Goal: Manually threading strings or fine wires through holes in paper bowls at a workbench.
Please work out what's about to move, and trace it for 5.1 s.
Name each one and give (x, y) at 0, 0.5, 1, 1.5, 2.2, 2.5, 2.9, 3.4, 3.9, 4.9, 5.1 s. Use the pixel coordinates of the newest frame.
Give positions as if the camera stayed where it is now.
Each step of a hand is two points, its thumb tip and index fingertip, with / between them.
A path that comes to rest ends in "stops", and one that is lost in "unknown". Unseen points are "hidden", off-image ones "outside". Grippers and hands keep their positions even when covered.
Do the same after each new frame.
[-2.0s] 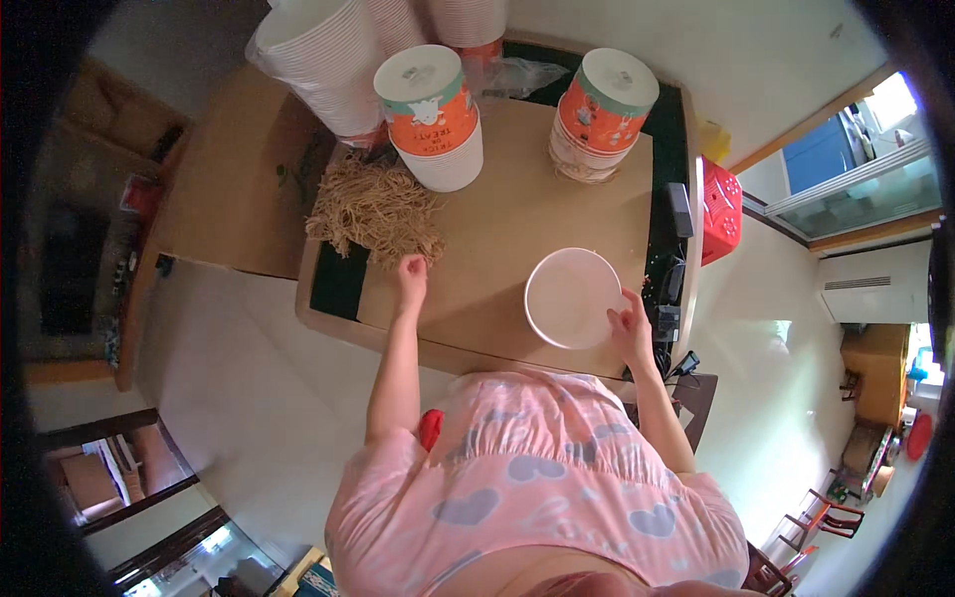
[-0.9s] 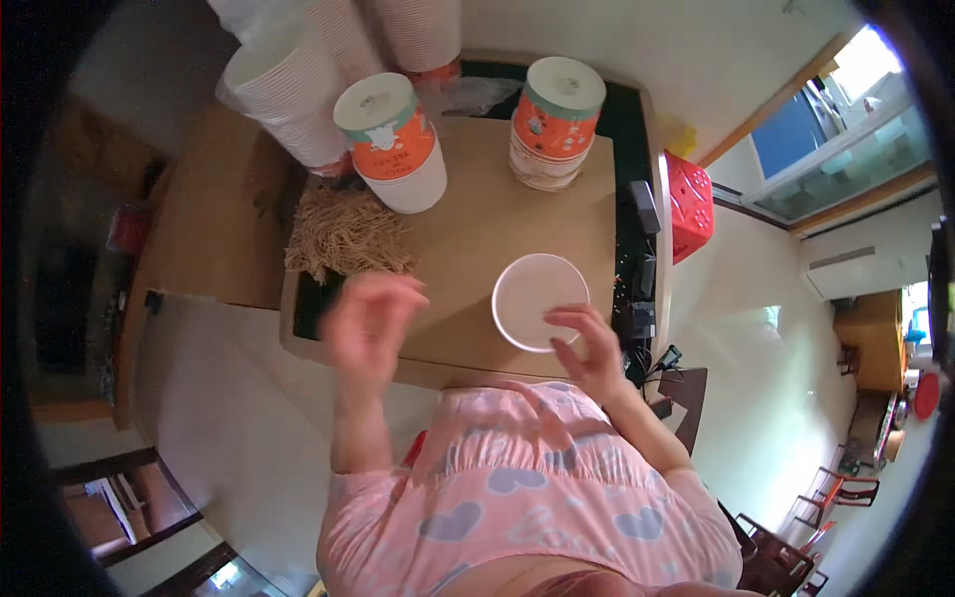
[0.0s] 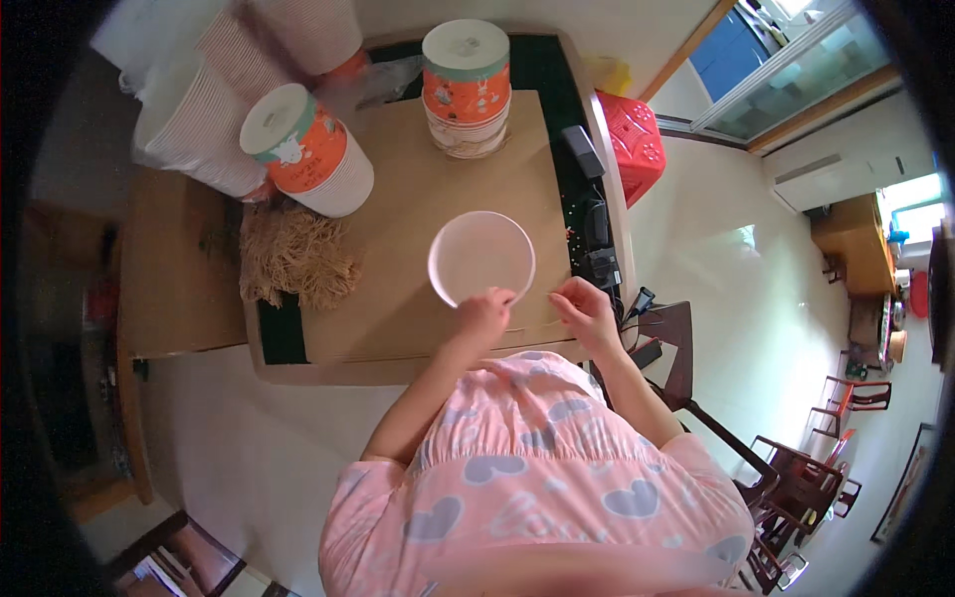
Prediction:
paper bowl with white interior: (480, 261) (456, 263) (451, 267) (451, 264) (460, 272) (470, 253) (470, 253) (470, 251) (462, 273) stops
tan twine string: (537, 324) (497, 330) (493, 330) (499, 291) (468, 340) (487, 318) (497, 308) (498, 308) (493, 317) (483, 341) (486, 340)
left hand: (506, 307)/(510, 298) (476, 291)/(481, 271) (487, 289)/(495, 274) (487, 284)/(487, 283) (485, 279)/(484, 280) (483, 322)/(480, 311) (499, 303)/(497, 308) (499, 302)/(497, 307) (496, 330)/(490, 330) (494, 308)/(501, 301) (498, 311)/(498, 306)
right hand: (551, 296)/(555, 299) (498, 284)/(501, 278) (502, 284)/(505, 280) (504, 296)/(504, 290) (498, 289)/(500, 285) (496, 273)/(501, 270) (496, 280)/(501, 278) (496, 283)/(499, 279) (499, 300)/(500, 294) (506, 291)/(506, 288) (505, 293)/(505, 290)

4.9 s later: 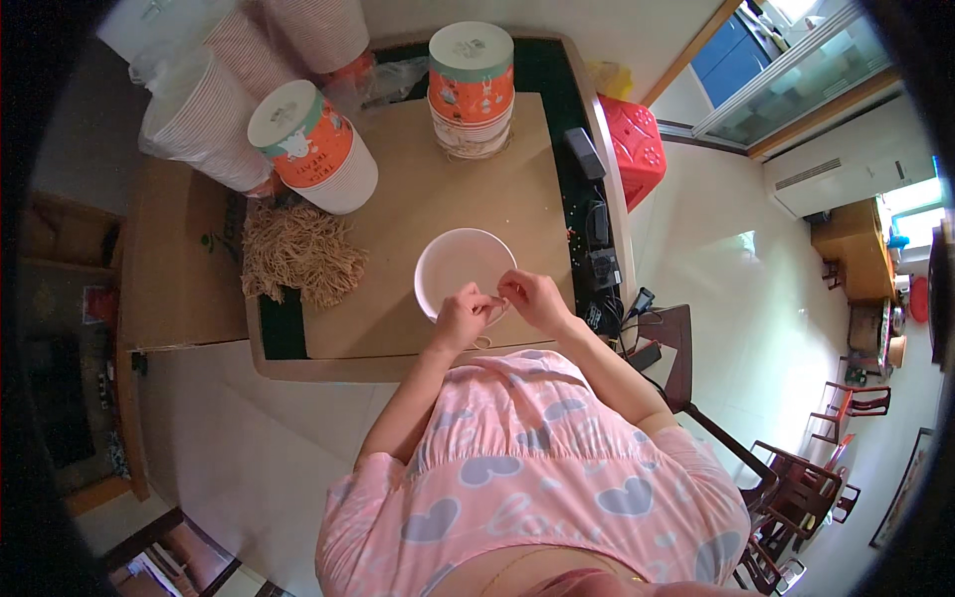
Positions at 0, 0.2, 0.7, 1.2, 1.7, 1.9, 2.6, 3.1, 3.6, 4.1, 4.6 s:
tan twine string: (483, 339) (486, 337) (491, 309) (484, 330) (484, 333) (478, 336) stops
left hand: (494, 306)/(502, 299) (498, 309)/(498, 304) (491, 309)/(491, 305) (493, 307)/(489, 304) (498, 305)/(492, 302) (494, 296)/(494, 301) (487, 293)/(491, 295) (487, 297)/(490, 295) (485, 296)/(489, 297) stops

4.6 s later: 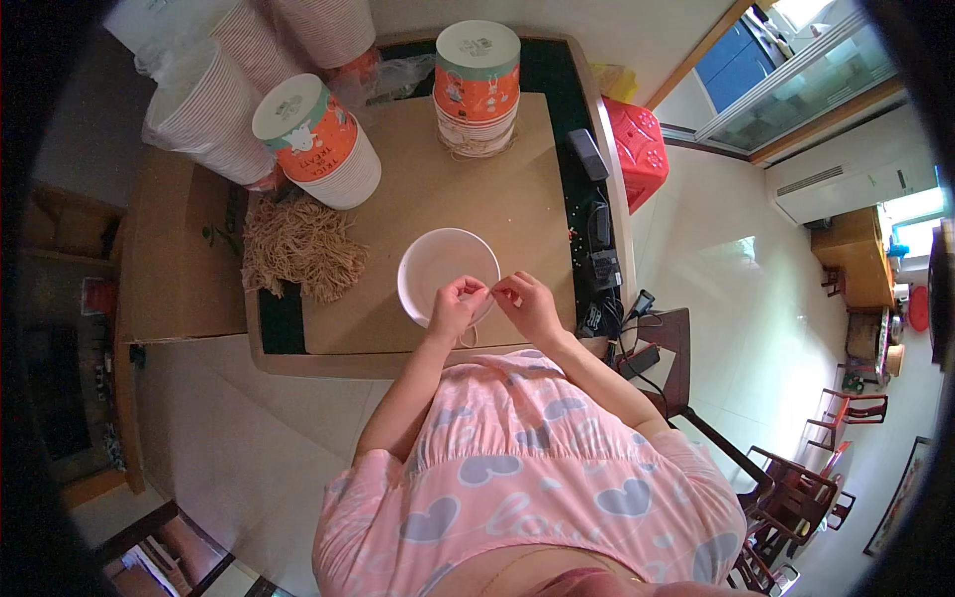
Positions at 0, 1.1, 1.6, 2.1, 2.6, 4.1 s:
tan twine string: (472, 333) (471, 333) (474, 328) (477, 313) (480, 301) (483, 300)

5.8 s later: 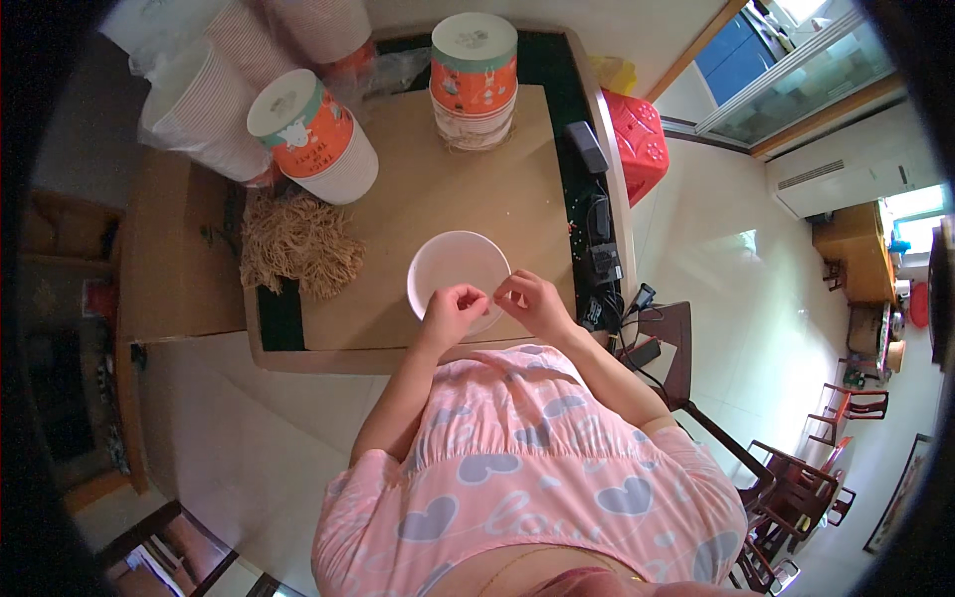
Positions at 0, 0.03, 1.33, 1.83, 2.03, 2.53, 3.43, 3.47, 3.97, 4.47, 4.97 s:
paper bowl with white interior: (458, 279) (458, 280) (441, 252) (485, 241) stops
tan twine string: (489, 306) (489, 306) (475, 265) (436, 267) (462, 312) (468, 277) (473, 276) (473, 276) (461, 270) stops
left hand: (484, 299)/(483, 300) (486, 300)/(486, 301) (465, 294)/(479, 278) (436, 284)/(446, 262) (448, 284)/(459, 265) (502, 315)/(518, 310) (510, 320)/(526, 315) (509, 322)/(525, 317) (506, 281)/(495, 293) (519, 284)/(514, 297) (518, 282)/(513, 289)
right hand: (501, 300)/(500, 294) (502, 303)/(501, 296) (482, 231)/(476, 209) (472, 277)/(465, 265) (475, 343)/(472, 347) (566, 261)/(562, 255) (550, 276)/(544, 281) (550, 275)/(545, 280) (527, 298)/(524, 297) (525, 299)/(521, 294) (525, 287)/(527, 289)

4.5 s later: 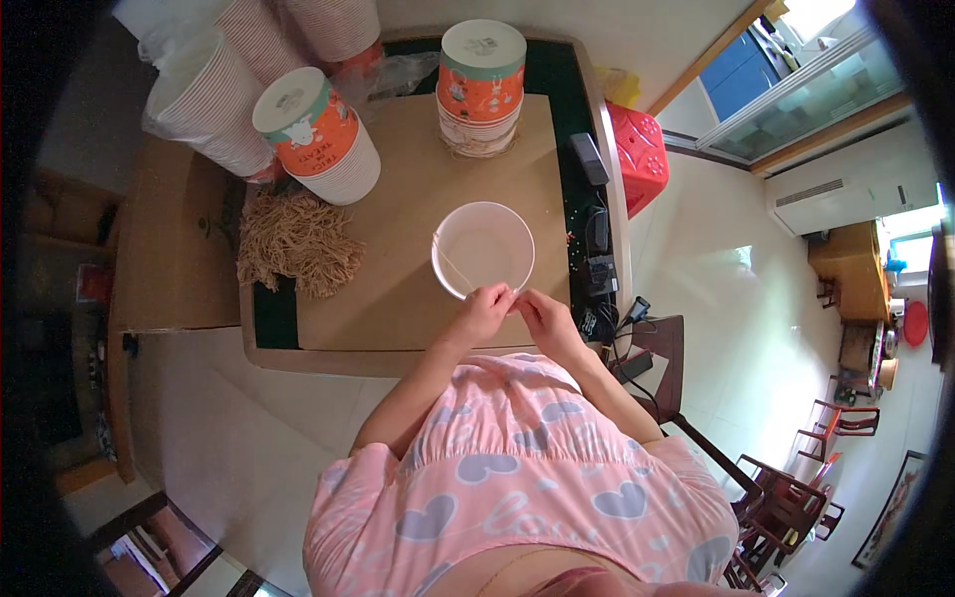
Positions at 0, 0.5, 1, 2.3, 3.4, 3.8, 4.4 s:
tan twine string: (458, 273) (458, 274) (455, 271) (518, 262) (460, 279) stops
left hand: (515, 292)/(510, 305) (514, 290)/(509, 297) (516, 271)/(518, 266) (522, 270)/(521, 273) (526, 280)/(523, 284) stops
right hand: (521, 307)/(517, 302) (521, 296)/(523, 298) (534, 271)/(537, 274) (528, 262)/(527, 256) (532, 278)/(529, 273) stops

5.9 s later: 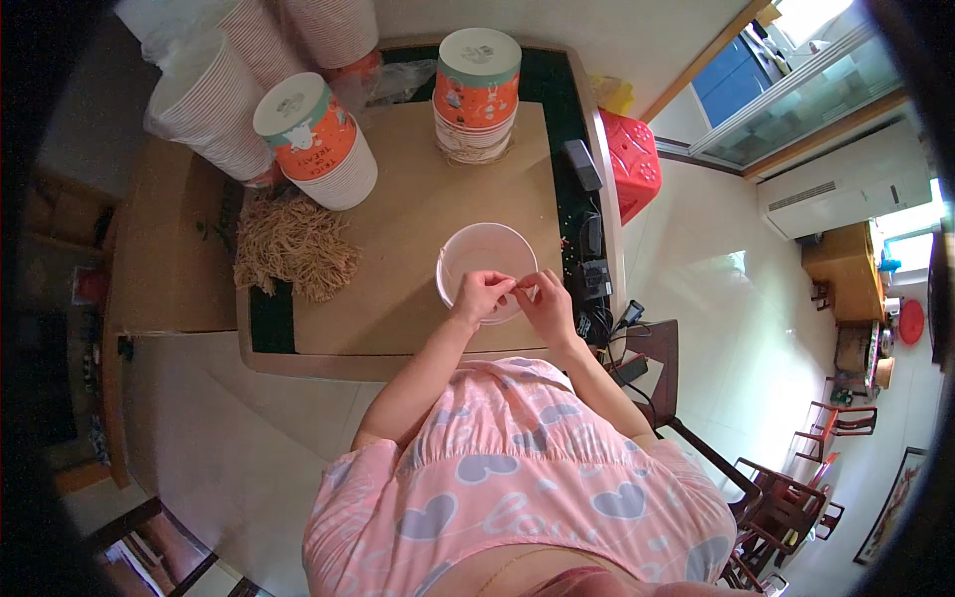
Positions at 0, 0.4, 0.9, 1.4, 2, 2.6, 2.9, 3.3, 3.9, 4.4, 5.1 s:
tan twine string: (510, 290) (513, 288) (515, 284) (516, 287) (516, 284) (512, 286) (511, 288) (513, 288) (514, 280) (521, 286) (483, 261)
left hand: (511, 282)/(514, 284) (510, 284)/(516, 284) (512, 287)/(511, 286) (514, 283)/(517, 282) (509, 278)/(511, 280) (509, 283)/(511, 284) (511, 280)/(511, 285) (507, 278)/(507, 284) (506, 273)/(507, 278) (515, 290)/(510, 291) (461, 271)/(457, 247)
right hand: (519, 292)/(525, 286) (522, 289)/(524, 286) (521, 289)/(524, 285) (524, 289)/(525, 287) (521, 290)/(525, 278) (519, 291)/(520, 285) (519, 290)/(520, 286) (522, 291)/(525, 287) (521, 283)/(523, 277) (528, 287)/(531, 281) (516, 260)/(516, 250)

